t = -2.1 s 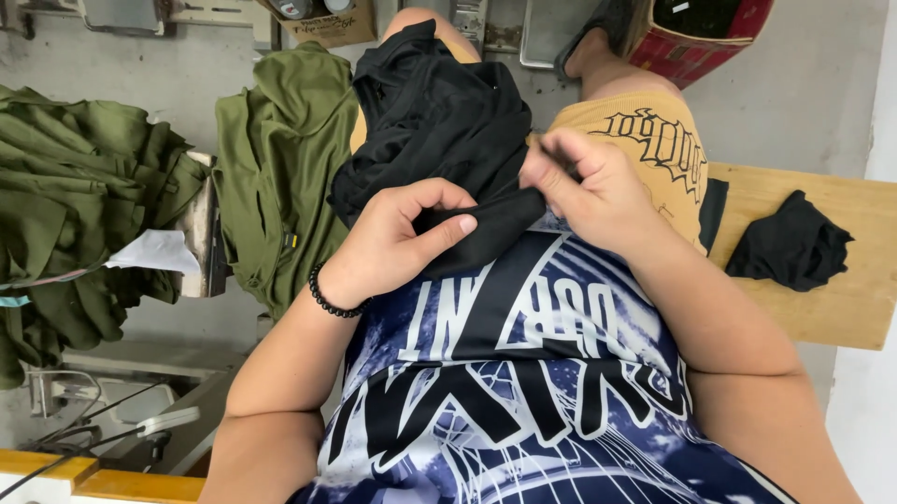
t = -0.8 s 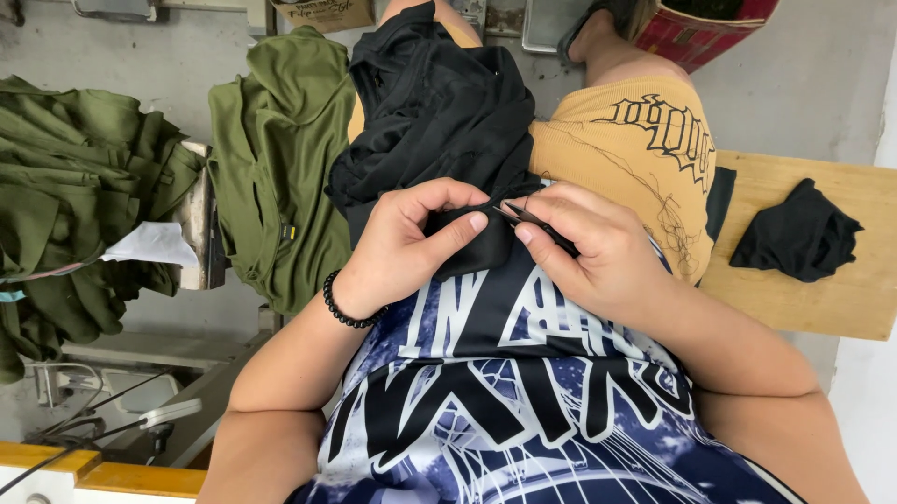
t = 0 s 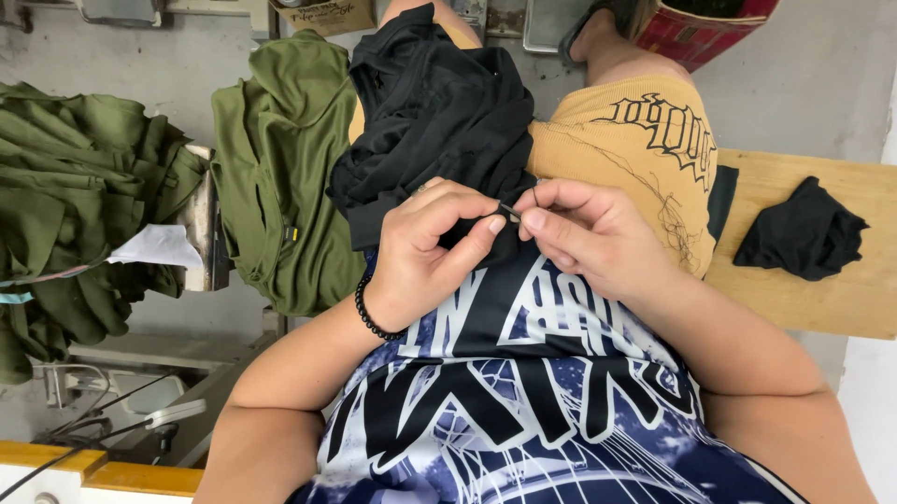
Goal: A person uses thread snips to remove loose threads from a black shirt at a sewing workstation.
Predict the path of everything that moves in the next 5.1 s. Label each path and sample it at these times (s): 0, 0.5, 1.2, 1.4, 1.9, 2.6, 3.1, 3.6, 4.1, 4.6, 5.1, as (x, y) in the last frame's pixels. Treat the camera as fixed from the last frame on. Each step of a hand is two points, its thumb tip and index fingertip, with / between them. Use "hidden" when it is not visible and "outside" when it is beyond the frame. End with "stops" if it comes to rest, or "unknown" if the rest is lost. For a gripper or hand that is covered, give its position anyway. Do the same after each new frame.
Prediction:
black thread snips: (516, 216) (520, 218) (519, 218) (568, 172) (527, 168) (626, 93) (638, 139) (565, 212) (557, 217) stops
left hand: (496, 218)/(502, 210) (490, 210)/(498, 202) (489, 211)/(499, 205) (466, 197)/(481, 192) (398, 155)/(418, 150) (397, 220)/(396, 189) (511, 212)/(516, 204) (499, 202)/(511, 194) stops
right hand: (534, 217)/(514, 213) (536, 218)/(512, 210) (532, 220)/(516, 212) (518, 201)/(516, 156) (487, 223)/(522, 186) (563, 151)/(607, 127) (578, 147)/(611, 144) (553, 216)/(534, 195) (542, 222)/(530, 199) (541, 216)/(531, 201) (546, 213)/(533, 203)

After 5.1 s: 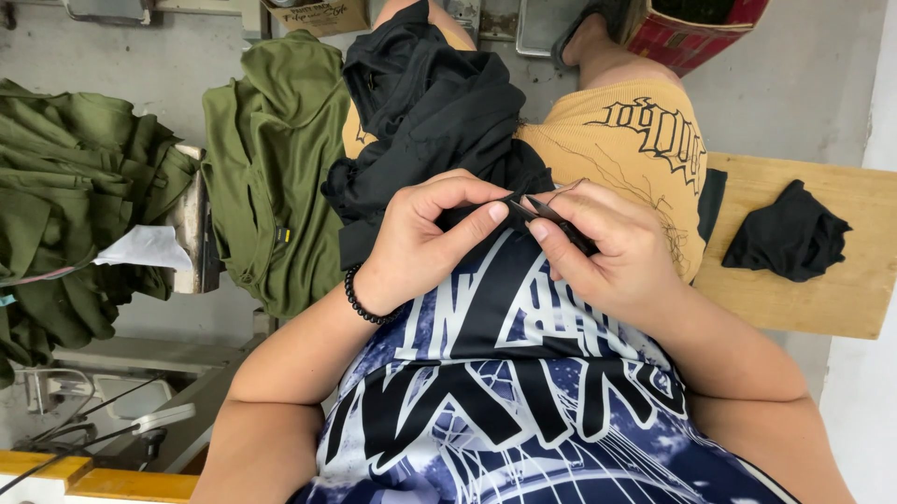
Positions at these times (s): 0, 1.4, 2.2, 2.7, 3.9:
black thread snips: (555, 221) (572, 211) (615, 106) (781, 16) (628, 160)
left hand: (502, 206)/(512, 197) (526, 217)/(524, 209) (525, 223)/(535, 167) (522, 219)/(527, 169) (439, 197)/(439, 205)
right hand: (543, 217)/(530, 207) (535, 223)/(537, 211) (574, 143)/(576, 145) (714, 64)/(719, 56) (557, 189)/(610, 190)

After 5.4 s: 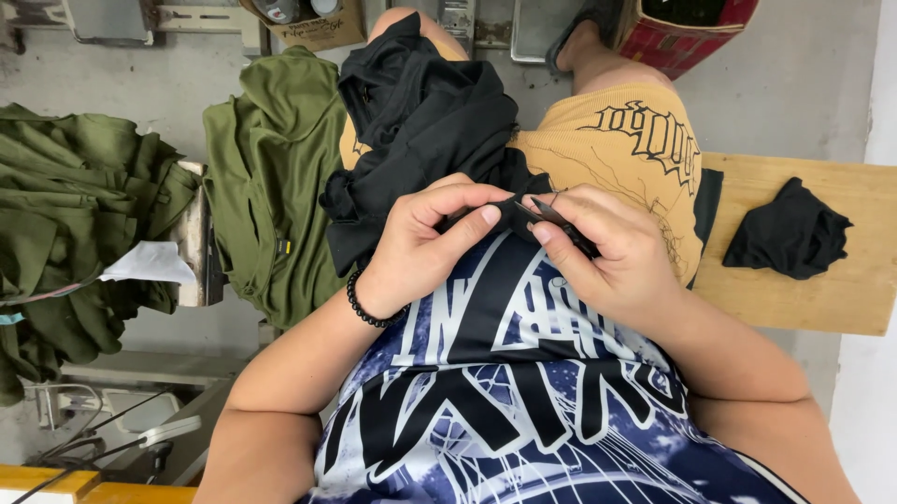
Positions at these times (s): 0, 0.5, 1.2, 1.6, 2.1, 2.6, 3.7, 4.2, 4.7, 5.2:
black thread snips: (556, 221) (559, 219) (559, 228) (560, 228) (588, 208) (572, 215) (542, 169) (544, 154) (769, 23) (568, 185)
left hand: (496, 210)/(513, 195) (503, 213)/(517, 197) (509, 215)/(518, 209) (509, 216)/(517, 214) (517, 223)/(517, 213) (526, 232)/(529, 225) (505, 229)/(495, 236) (498, 222)/(513, 198) (448, 225)/(442, 209) (457, 218)/(450, 219)
right hand: (538, 221)/(530, 209) (540, 215)/(530, 206) (537, 219)/(531, 213) (536, 220)/(536, 216) (561, 226)/(551, 215) (543, 224)/(545, 228) (519, 198)/(514, 201) (512, 177)/(519, 181) (696, 72)/(688, 66) (527, 198)/(531, 200)

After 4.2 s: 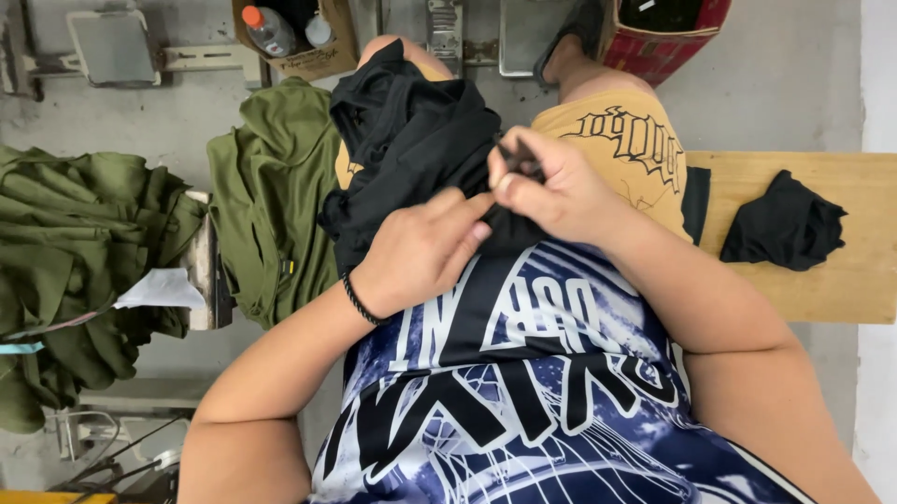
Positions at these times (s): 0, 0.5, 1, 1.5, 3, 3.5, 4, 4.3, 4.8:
black thread snips: (520, 161) (717, 26) (544, 189) (554, 190) (531, 231) (562, 200) (550, 227) (548, 181) (534, 202)
left hand: (481, 228)/(494, 205) (434, 233)/(428, 219) (441, 226)/(434, 227) (482, 231)/(486, 221) (482, 229)/(489, 215) (494, 232)/(495, 222) (500, 239)/(504, 230) (478, 228)/(487, 209) (481, 224)/(476, 207)
right hand: (492, 185)/(498, 188) (656, 75)/(648, 70) (506, 204)/(511, 205) (522, 180)/(521, 187) (509, 226)/(501, 219) (558, 189)/(544, 201) (525, 232)/(528, 231) (523, 219)/(521, 221) (500, 212)/(498, 208)

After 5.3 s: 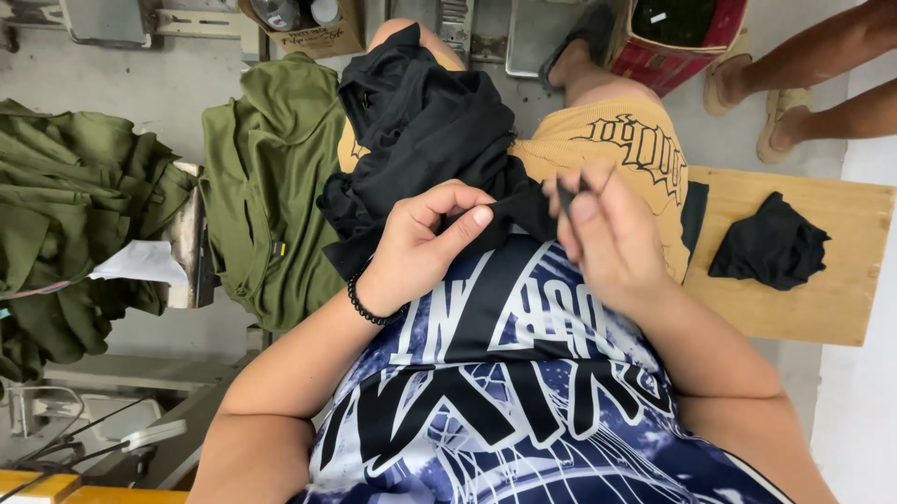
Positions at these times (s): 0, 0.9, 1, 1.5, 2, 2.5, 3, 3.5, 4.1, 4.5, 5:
black thread snips: (572, 197) (550, 225) (551, 225) (550, 228) (571, 187) (574, 209) (567, 220) (558, 222) (553, 188) (544, 218) (540, 172)
left hand: (486, 209)/(497, 209) (491, 210)/(505, 199) (493, 211)/(507, 200) (498, 213)/(509, 211) (511, 223)/(513, 215) (517, 227)/(530, 209) (499, 224)/(489, 193) (507, 227)/(504, 210) (507, 230)/(523, 215) (499, 220)/(509, 224) (497, 226)/(492, 231)
right hand: (575, 196)/(544, 191) (535, 220)/(523, 206) (535, 218)/(524, 205) (533, 220)/(523, 213) (562, 205)/(543, 196) (539, 225)/(540, 222) (543, 220)/(543, 205) (534, 233)/(522, 233) (527, 223)/(525, 220) (509, 219)/(509, 223) (516, 203)/(514, 202)

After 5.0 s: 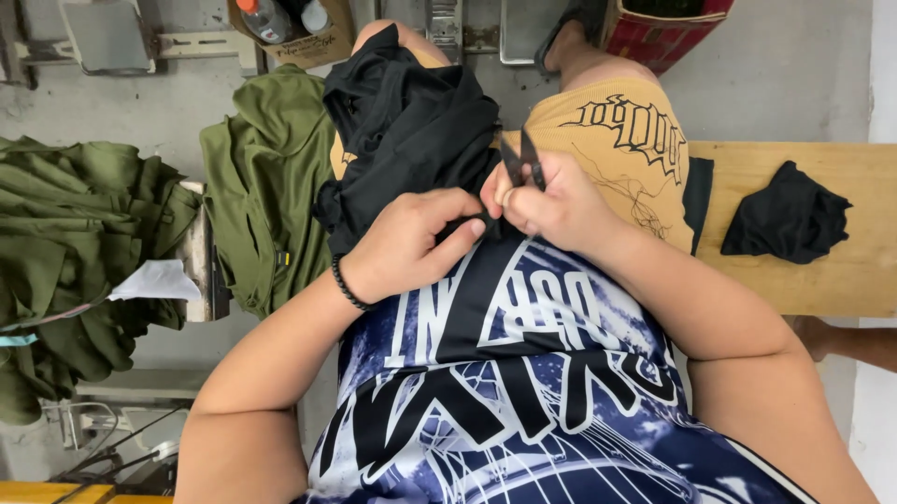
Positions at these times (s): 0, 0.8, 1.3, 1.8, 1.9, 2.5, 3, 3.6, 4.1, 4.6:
black thread snips: (523, 164) (548, 132) (569, 123) (548, 176) (543, 188) (550, 145) (527, 214) (527, 213) (575, 170) (538, 205)
left hand: (479, 223)/(476, 228) (468, 225)/(459, 216) (460, 228)/(430, 211) (459, 226)/(454, 214) (451, 220)/(450, 211) (470, 211)/(484, 200) (473, 208)/(483, 195) (480, 211)/(487, 197) (500, 209)/(502, 201) (500, 223)/(499, 214)
right hand: (501, 197)/(499, 196) (521, 164)/(520, 167) (552, 115)/(533, 131) (513, 222)/(499, 187) (511, 222)/(502, 201) (534, 169)/(509, 163) (513, 213)/(498, 199) (514, 210)/(501, 203) (553, 151)/(546, 183) (512, 217)/(514, 207)

